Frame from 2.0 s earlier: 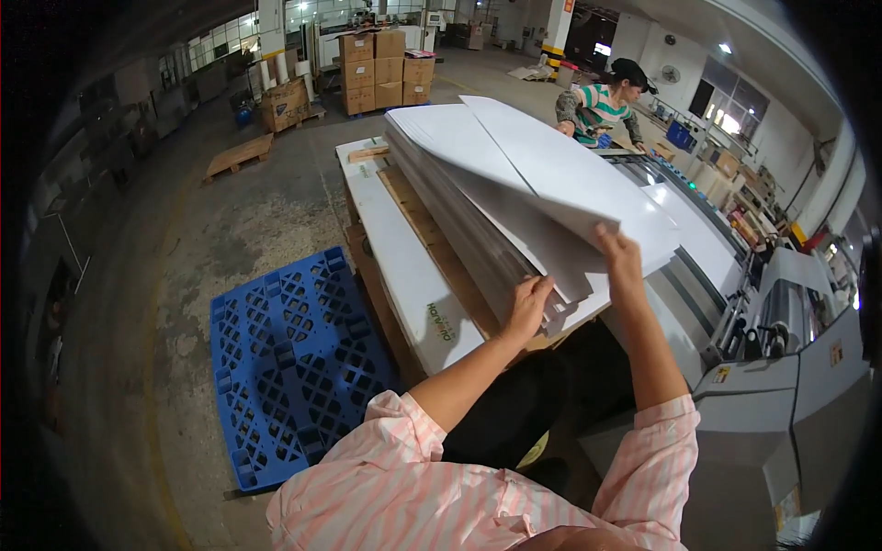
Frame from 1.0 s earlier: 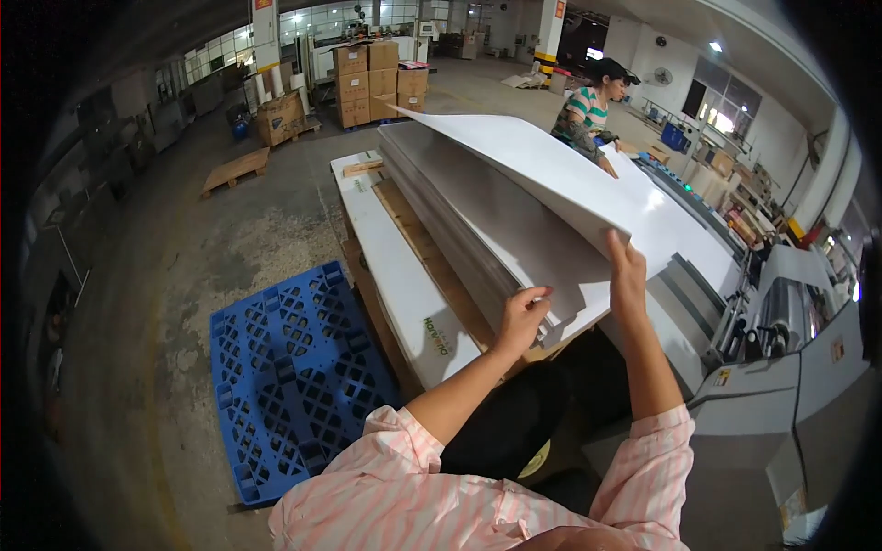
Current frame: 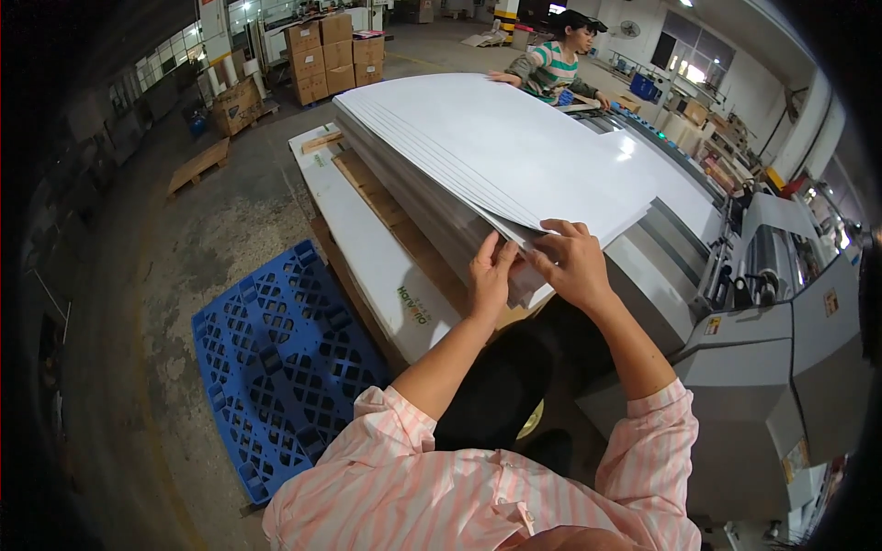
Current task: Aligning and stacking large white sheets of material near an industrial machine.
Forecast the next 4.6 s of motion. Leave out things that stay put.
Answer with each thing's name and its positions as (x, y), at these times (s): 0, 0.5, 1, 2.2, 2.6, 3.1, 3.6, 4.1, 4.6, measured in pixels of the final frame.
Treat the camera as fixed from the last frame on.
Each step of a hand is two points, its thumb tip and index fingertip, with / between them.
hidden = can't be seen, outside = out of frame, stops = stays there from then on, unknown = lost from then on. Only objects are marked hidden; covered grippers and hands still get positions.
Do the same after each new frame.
bunch of large white sheets: (496, 149) (503, 147) (501, 149) (481, 145) (493, 117) (486, 147) (486, 145) (502, 146) (498, 148)
left hand: (512, 242)/(512, 233) (512, 240)/(513, 232) (511, 240)/(512, 234) (527, 255)/(530, 268) (529, 255)/(533, 263) (525, 252)/(529, 243) (533, 266)/(535, 256) (513, 246)/(507, 230) (513, 245)/(510, 232)
right hand: (537, 257)/(543, 243) (544, 246)/(543, 235) (540, 241)/(542, 237) (555, 240)/(562, 226) (589, 178)/(580, 190) (550, 257)/(549, 239) (555, 245)/(548, 238) (562, 264)/(546, 248) (539, 258)/(545, 248)

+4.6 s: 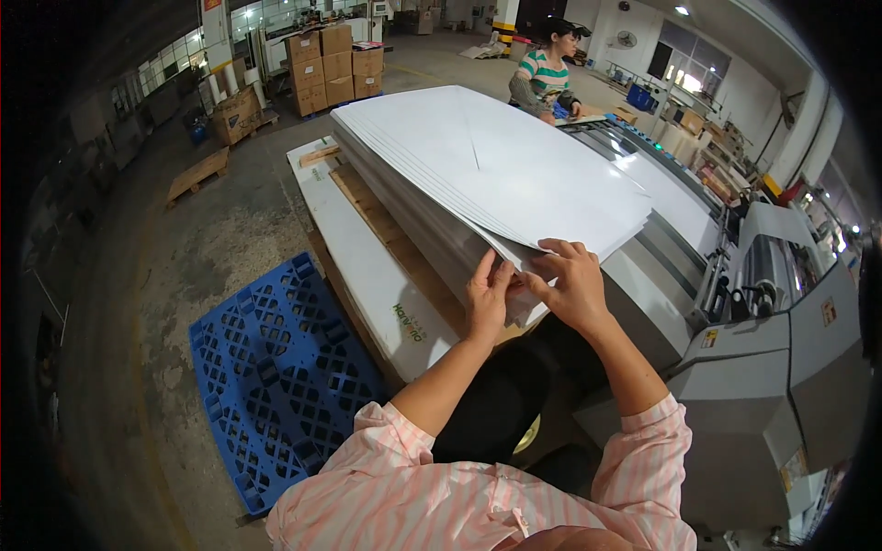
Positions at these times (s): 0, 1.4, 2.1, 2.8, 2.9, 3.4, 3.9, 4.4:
bunch of large white sheets: (493, 165) (496, 164) (566, 182) (545, 183) (528, 172) (515, 167) (512, 164) (506, 157)
left hand: (508, 262)/(505, 249) (518, 281)/(520, 289) (497, 270)/(500, 250) (504, 272)/(495, 255) (503, 266)/(496, 251) (504, 264)/(497, 250) (505, 258)/(481, 245) (517, 275)/(521, 286)
right hand: (533, 276)/(540, 266) (542, 270)/(533, 255) (544, 199)/(535, 207) (549, 287)/(532, 268) (549, 276)/(540, 265) (529, 277)/(534, 268) (539, 269)/(544, 253) (547, 241)/(541, 233)

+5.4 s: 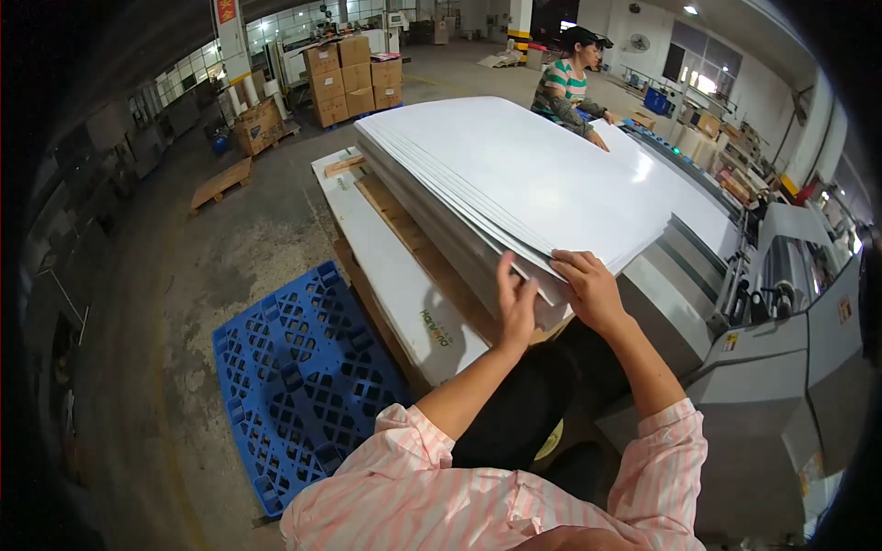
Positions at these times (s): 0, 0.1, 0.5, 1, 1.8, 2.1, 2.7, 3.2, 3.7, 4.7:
left hand: (533, 280)/(512, 256) (524, 276)/(498, 257) (524, 270)/(515, 254) (525, 274)/(516, 255) (527, 278)/(529, 267) (518, 267)/(518, 252) (547, 315)/(545, 295) (551, 311)/(544, 300) (552, 305)/(548, 293) (544, 293)/(543, 275)
right hand: (565, 281)/(554, 263) (568, 286)/(550, 267) (556, 282)/(554, 273) (567, 265)/(573, 256) (568, 288)/(550, 266) (571, 294)/(556, 272) (560, 272)/(558, 259) (565, 266)/(558, 251) (566, 261)/(560, 250) (565, 263)/(565, 255)

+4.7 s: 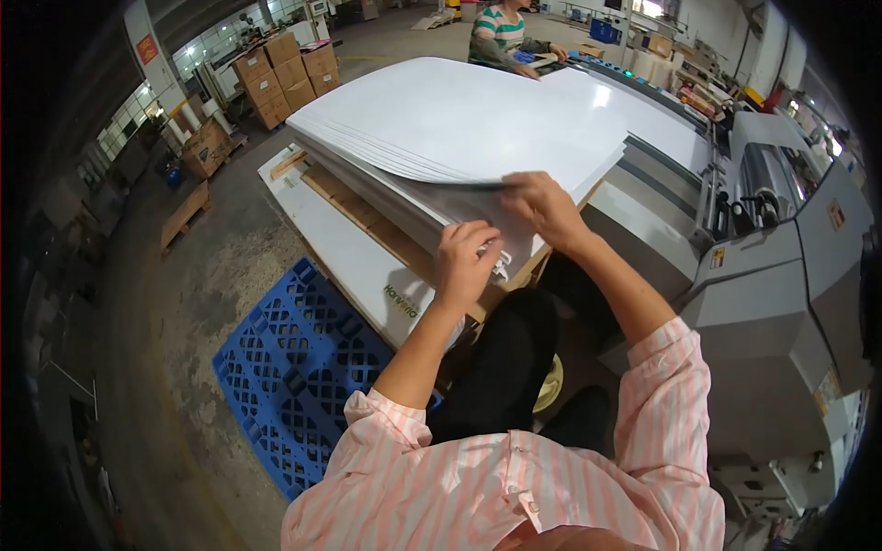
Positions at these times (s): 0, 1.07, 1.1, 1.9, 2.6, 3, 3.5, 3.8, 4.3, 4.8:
bunch of large white sheets: (462, 124) (452, 126) (453, 125) (454, 128) (440, 126) (453, 109) (446, 124) (455, 105) (438, 138) (493, 137)
left hand: (496, 243)/(491, 225) (515, 246)/(501, 221) (517, 243)/(501, 214) (483, 214)/(448, 205) (498, 221)/(507, 229) (504, 226)/(506, 235) (499, 217)/(500, 209) (499, 222)/(502, 216) (487, 227)/(493, 234) (456, 217)/(459, 215)
right hand: (510, 209)/(510, 200) (523, 206)/(527, 205) (525, 203)/(527, 200) (509, 223)/(513, 214) (511, 208)/(512, 195) (525, 172)/(520, 166) (504, 200)/(509, 187) (522, 165)/(521, 164) (520, 253)/(510, 235) (565, 371)/(563, 364)

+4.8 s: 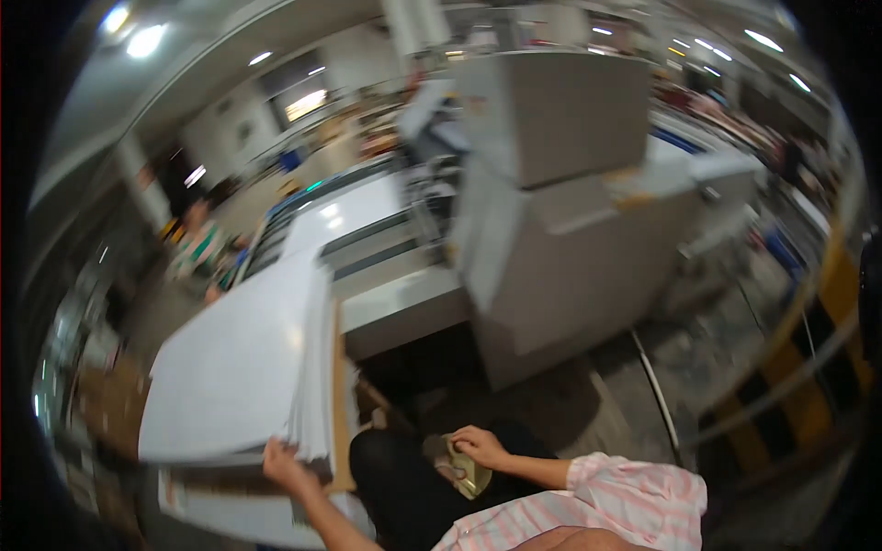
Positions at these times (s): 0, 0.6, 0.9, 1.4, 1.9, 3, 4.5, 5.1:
bunch of large white sheets: (241, 365) (270, 333) (263, 331) (264, 331) (252, 365) (252, 340) stops
left hand: (273, 440)/(276, 434) (263, 421)/(270, 423) (254, 416)/(260, 415) (248, 413)/(256, 413) (272, 433)/(277, 436) (250, 426)/(257, 425) (255, 426)/(263, 426) (251, 429)/(260, 432)
right hand: (458, 444)/(453, 441) (480, 434)/(475, 466) (492, 436)/(473, 441) (464, 486)/(450, 480) (429, 546)/(431, 537) (418, 542)/(417, 533) stops

